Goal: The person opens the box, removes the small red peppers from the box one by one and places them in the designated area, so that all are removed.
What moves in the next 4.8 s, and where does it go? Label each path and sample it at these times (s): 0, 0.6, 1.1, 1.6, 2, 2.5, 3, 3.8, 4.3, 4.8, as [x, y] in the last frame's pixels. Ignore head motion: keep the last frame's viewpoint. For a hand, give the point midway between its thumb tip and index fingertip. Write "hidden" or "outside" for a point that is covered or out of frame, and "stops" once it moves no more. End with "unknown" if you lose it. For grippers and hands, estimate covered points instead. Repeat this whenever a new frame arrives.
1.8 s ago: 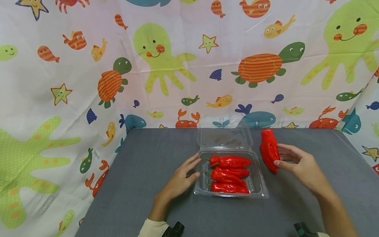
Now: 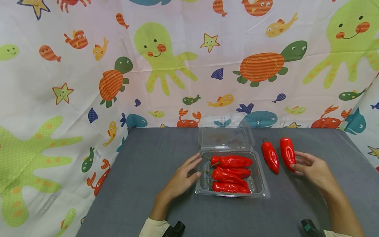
right hand: [292, 157] [292, 160] [292, 160] [293, 161] [295, 158] [297, 153] [289, 149] [267, 152] [254, 158] [247, 164]

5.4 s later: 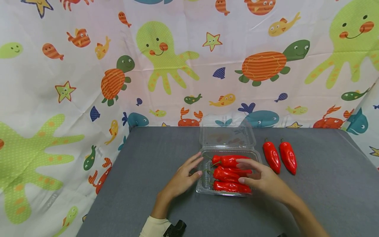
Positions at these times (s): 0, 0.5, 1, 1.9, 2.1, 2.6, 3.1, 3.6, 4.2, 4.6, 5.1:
small red pepper: [229, 176] [229, 176] [227, 175] [228, 176] [228, 176] [230, 175] [233, 172] [238, 167] [250, 161] [260, 155] [278, 149]
right hand: [238, 169] [236, 173] [235, 174] [235, 178] [235, 179] [237, 176] [242, 171] [246, 168] [256, 160] [267, 156] [284, 151]

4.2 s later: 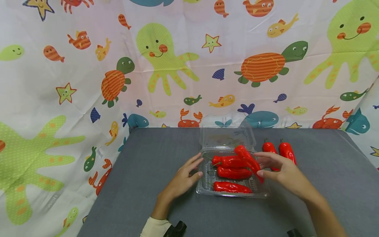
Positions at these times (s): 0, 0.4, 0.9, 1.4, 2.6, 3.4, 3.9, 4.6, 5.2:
small red pepper: [249, 161] [260, 156] [277, 149] [295, 148] [306, 157] [305, 159] [300, 161] stops
right hand: [256, 161] [266, 156] [283, 151] [298, 150] [311, 158] [310, 160] [309, 161] [312, 156] [302, 149]

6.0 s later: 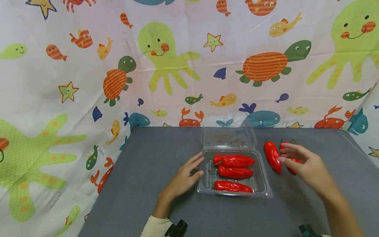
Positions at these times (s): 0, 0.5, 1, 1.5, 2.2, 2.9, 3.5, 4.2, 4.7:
small red pepper: [233, 187] [233, 187] [233, 187] [233, 187] [233, 187] [230, 186] [232, 187] [235, 185] [236, 173]
right hand: [279, 150] [262, 157] [249, 166] [238, 175] [233, 181] [234, 180] [237, 184] [241, 179] [245, 173]

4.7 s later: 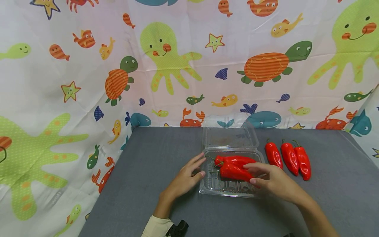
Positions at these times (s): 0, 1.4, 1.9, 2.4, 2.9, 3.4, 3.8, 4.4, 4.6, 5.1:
small red pepper: [237, 173] [282, 148] [296, 145] [308, 144] [316, 147] [321, 151] [321, 155] [322, 159] [321, 160] [318, 161]
right hand: [247, 173] [287, 151] [299, 150] [310, 149] [319, 150] [326, 154] [327, 159] [328, 164] [328, 164] [324, 164]

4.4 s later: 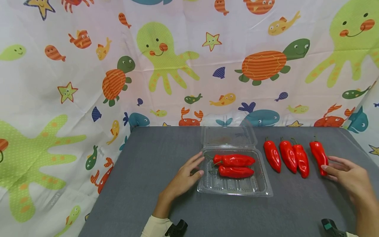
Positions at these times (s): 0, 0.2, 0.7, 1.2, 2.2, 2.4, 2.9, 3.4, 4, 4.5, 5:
right hand: [326, 161] [326, 162] [322, 161] [322, 161] [293, 144] [284, 145] [266, 150] [253, 154] [244, 156] [239, 158] [238, 158]

